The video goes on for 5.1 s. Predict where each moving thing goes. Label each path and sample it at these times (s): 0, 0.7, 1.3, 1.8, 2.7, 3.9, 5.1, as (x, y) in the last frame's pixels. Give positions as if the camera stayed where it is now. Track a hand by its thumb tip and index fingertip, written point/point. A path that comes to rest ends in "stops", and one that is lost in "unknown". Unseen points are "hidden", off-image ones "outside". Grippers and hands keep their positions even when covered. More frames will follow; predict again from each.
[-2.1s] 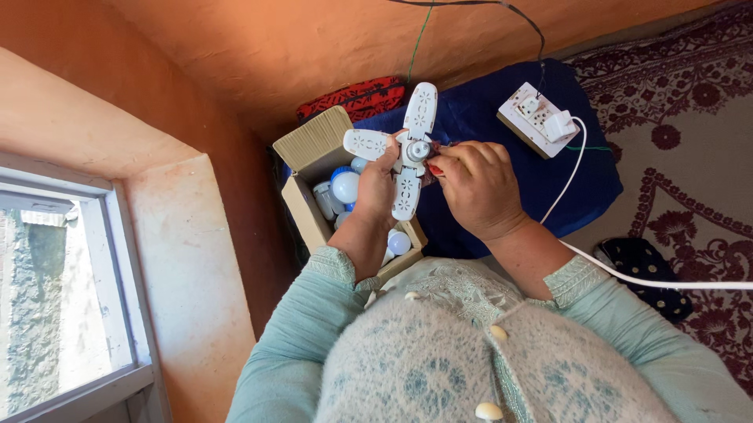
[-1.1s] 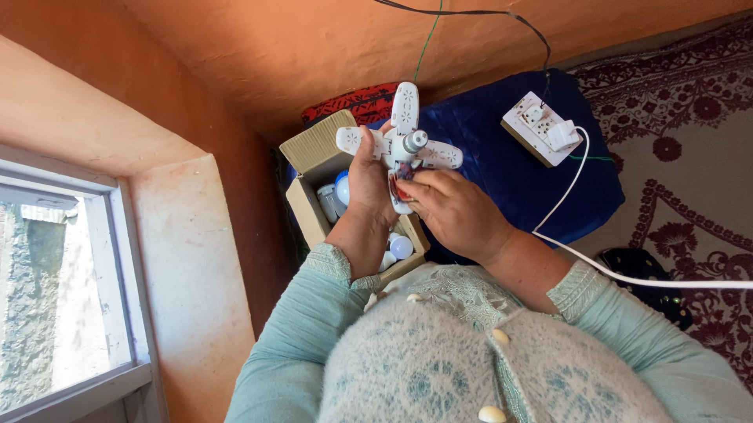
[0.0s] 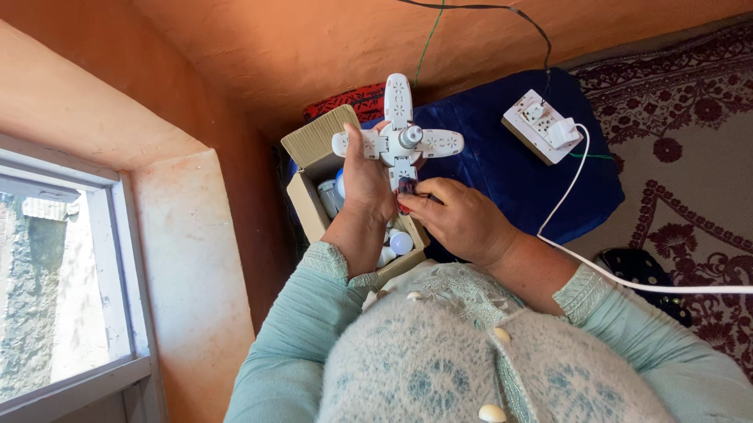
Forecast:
white four-blade LED bulb: (401, 142) (411, 152) (411, 157) (428, 180) (420, 171) (393, 155) (400, 149)
small red and purple cloth: (405, 195) (432, 164) (447, 150) (459, 113) (442, 152) (453, 154) (431, 142)
left hand: (345, 126)/(393, 120) (360, 127)/(406, 131) (372, 128)/(408, 134) (412, 144)/(435, 155) (394, 136)/(426, 147) (351, 127)/(392, 129) (356, 122)/(399, 124)
right hand: (416, 215)/(401, 200) (433, 180)/(428, 165) (444, 168)/(445, 150) (457, 131)/(459, 116) (441, 175)/(437, 162) (450, 172)/(452, 158) (429, 162)/(428, 150)

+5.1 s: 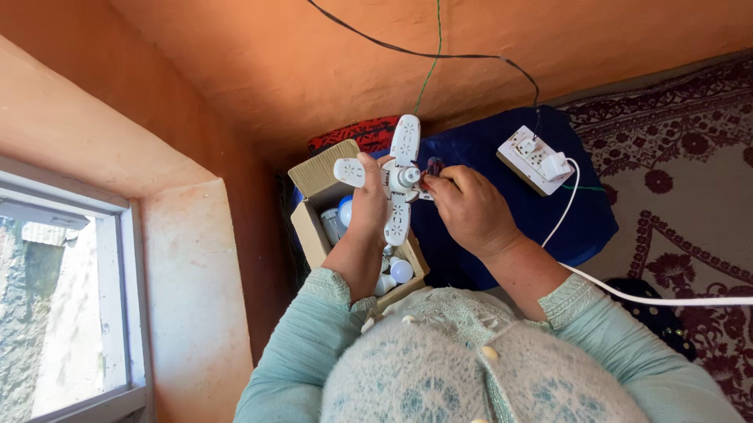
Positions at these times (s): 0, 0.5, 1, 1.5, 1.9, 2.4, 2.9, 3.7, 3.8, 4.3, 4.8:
white four-blade LED bulb: (401, 177) (397, 174) (402, 175) (404, 180) (427, 183) (436, 206) (417, 184) (414, 179) (408, 177) (412, 179) (406, 185)
small red and purple cloth: (431, 173) (438, 166) (429, 174) (429, 171) (466, 175) (457, 154) (448, 170) (433, 185) (425, 187) (407, 194) (419, 192)
left hand: (361, 151)/(401, 154) (354, 152)/(394, 151) (359, 153)/(397, 153) (364, 159)/(402, 158) (373, 171)/(422, 153) (433, 189)/(443, 180) (406, 166)/(420, 156) (389, 160)/(413, 154) (377, 158)/(409, 152) (373, 161)/(409, 158) (383, 158)/(412, 159)
right hand: (428, 191)/(428, 180) (436, 186)/(435, 172) (427, 193)/(428, 180) (425, 194)/(429, 182) (459, 175)/(451, 170) (461, 156)/(457, 145) (465, 165)/(464, 164) (435, 193)/(438, 184) (423, 199)/(428, 191) (407, 211)/(409, 201) (418, 208)/(420, 194)

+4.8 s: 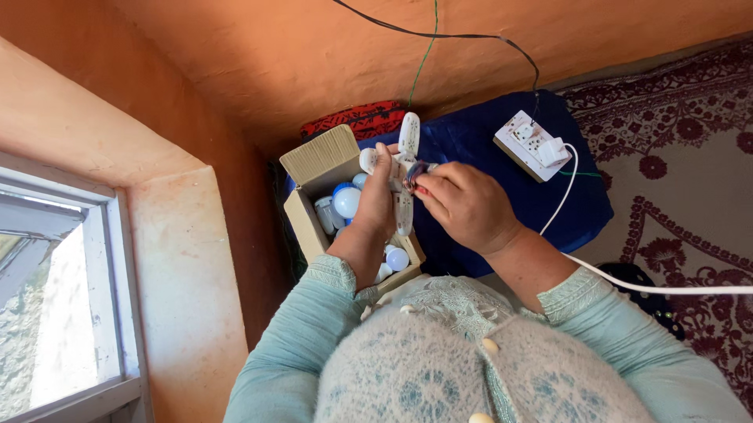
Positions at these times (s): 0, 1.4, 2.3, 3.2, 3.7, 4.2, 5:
white four-blade LED bulb: (404, 172) (429, 156) (420, 172) (413, 165) stops
small red and purple cloth: (418, 179) (444, 174) (448, 156) (438, 173) (443, 165) (433, 179) (420, 195)
left hand: (380, 144)/(410, 145) (438, 174)/(429, 133) (407, 154)/(424, 167) (392, 151)/(419, 164) (402, 153)/(428, 171) (389, 153)/(421, 160) (385, 149)/(414, 145)
right hand: (417, 194)/(419, 180) (431, 178)/(449, 167) (451, 157)/(457, 154) (434, 181)/(447, 176) (436, 171)/(448, 167) (426, 182)/(436, 178) (408, 196)/(414, 192)

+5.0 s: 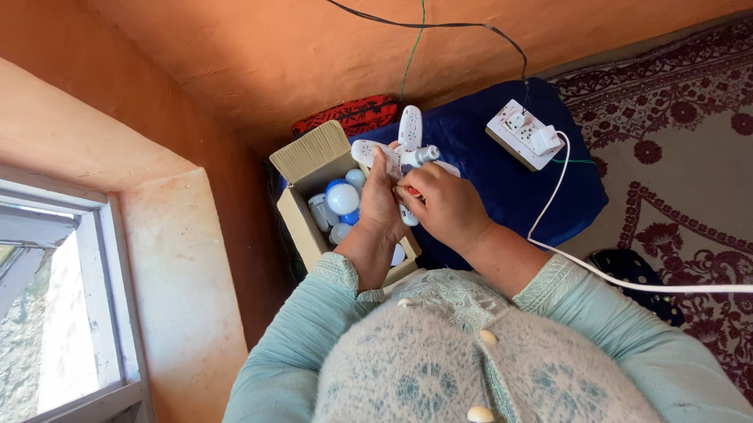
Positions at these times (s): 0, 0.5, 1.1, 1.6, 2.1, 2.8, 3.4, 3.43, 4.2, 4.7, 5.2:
white four-blade LED bulb: (408, 160) (396, 154) (401, 158) (399, 160) (407, 167) (424, 187) (423, 183) stops
small red and purple cloth: (411, 190) (411, 203) (455, 164) (460, 158) (454, 163) (470, 140) (463, 142) (455, 147) (439, 158) (440, 160) (464, 152)
left hand: (374, 146)/(404, 140) (347, 141)/(395, 129) (347, 144)/(393, 134) (343, 144)/(392, 134) (360, 145)/(403, 143) (429, 182)/(433, 162) (427, 184)/(428, 157) (428, 184)/(428, 156) (411, 165)/(425, 157) stops
right hand: (399, 192)/(405, 188) (404, 214)/(402, 205) (448, 164)/(458, 161) (451, 160)/(459, 154) (443, 167)/(452, 161) (454, 137)/(457, 124) (449, 143)/(452, 140) (442, 151)/(446, 146) (430, 182)/(430, 167) (431, 183)/(431, 167) (442, 153)/(455, 149)

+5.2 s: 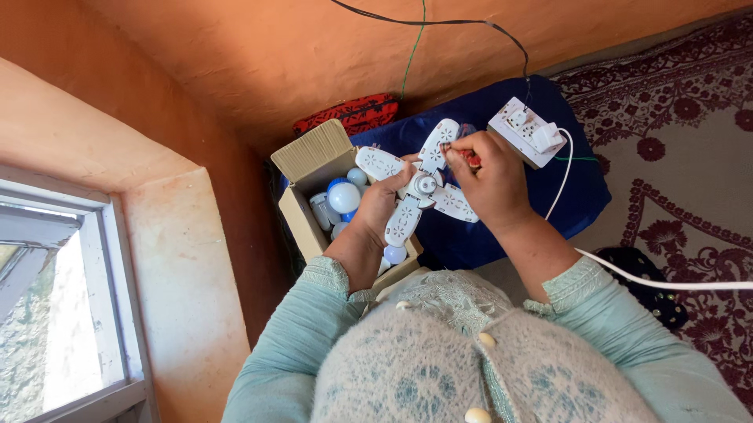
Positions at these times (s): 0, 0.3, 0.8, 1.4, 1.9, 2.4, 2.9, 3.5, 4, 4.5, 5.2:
white four-blade LED bulb: (421, 183) (424, 190) (418, 182) (416, 179) (409, 171) (410, 173) (433, 166) (434, 186) (417, 170) (415, 171) (401, 166)
small red and purple cloth: (467, 153) (481, 137) (443, 170) (443, 176) (448, 176) (450, 170) (487, 150) (483, 136) (445, 163) (442, 169) (426, 192)
left hand: (409, 165)/(427, 157) (413, 169)/(431, 164) (406, 163)/(419, 154) (400, 160)/(416, 151) (389, 155)/(405, 144) (394, 155)/(408, 144) (389, 171)/(424, 133) (434, 177)/(445, 156) (405, 154)/(417, 137) (400, 156)/(416, 141) (381, 156)/(397, 141)
right hand: (445, 154)/(458, 150) (461, 134)/(467, 132) (430, 183)/(436, 172) (431, 185)/(439, 177) (436, 179)/(444, 174) (438, 177)/(447, 171) (481, 144)/(478, 140) (464, 132)/(473, 124) (440, 181)/(441, 164) (430, 179)/(440, 165) (408, 195)/(413, 189)

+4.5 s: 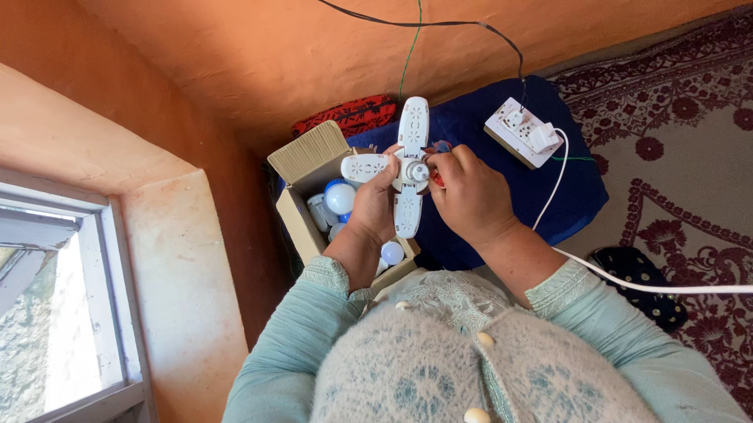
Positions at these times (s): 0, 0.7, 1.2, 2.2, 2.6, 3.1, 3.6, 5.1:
white four-blade LED bulb: (411, 170) (397, 166) (395, 161) (394, 158) (404, 162) (413, 165) (422, 177) (420, 177)
small red and purple cloth: (437, 168) (421, 191) (403, 208) (424, 193) (441, 164) (439, 153) (483, 138) hidden
left hand: (395, 156)/(411, 141) (377, 155)/(393, 141) (355, 145)/(392, 134) (338, 146)/(389, 132) (375, 142)/(403, 137) (379, 145)/(409, 139) (414, 163)/(419, 150) (429, 177)/(417, 155)
right hand: (425, 178)/(434, 163) (403, 194)/(408, 188) (392, 218)/(392, 207) (408, 194)/(416, 187) (433, 165)/(441, 158) (435, 163)/(446, 151) (475, 125)/(480, 121) (421, 184)/(436, 182)

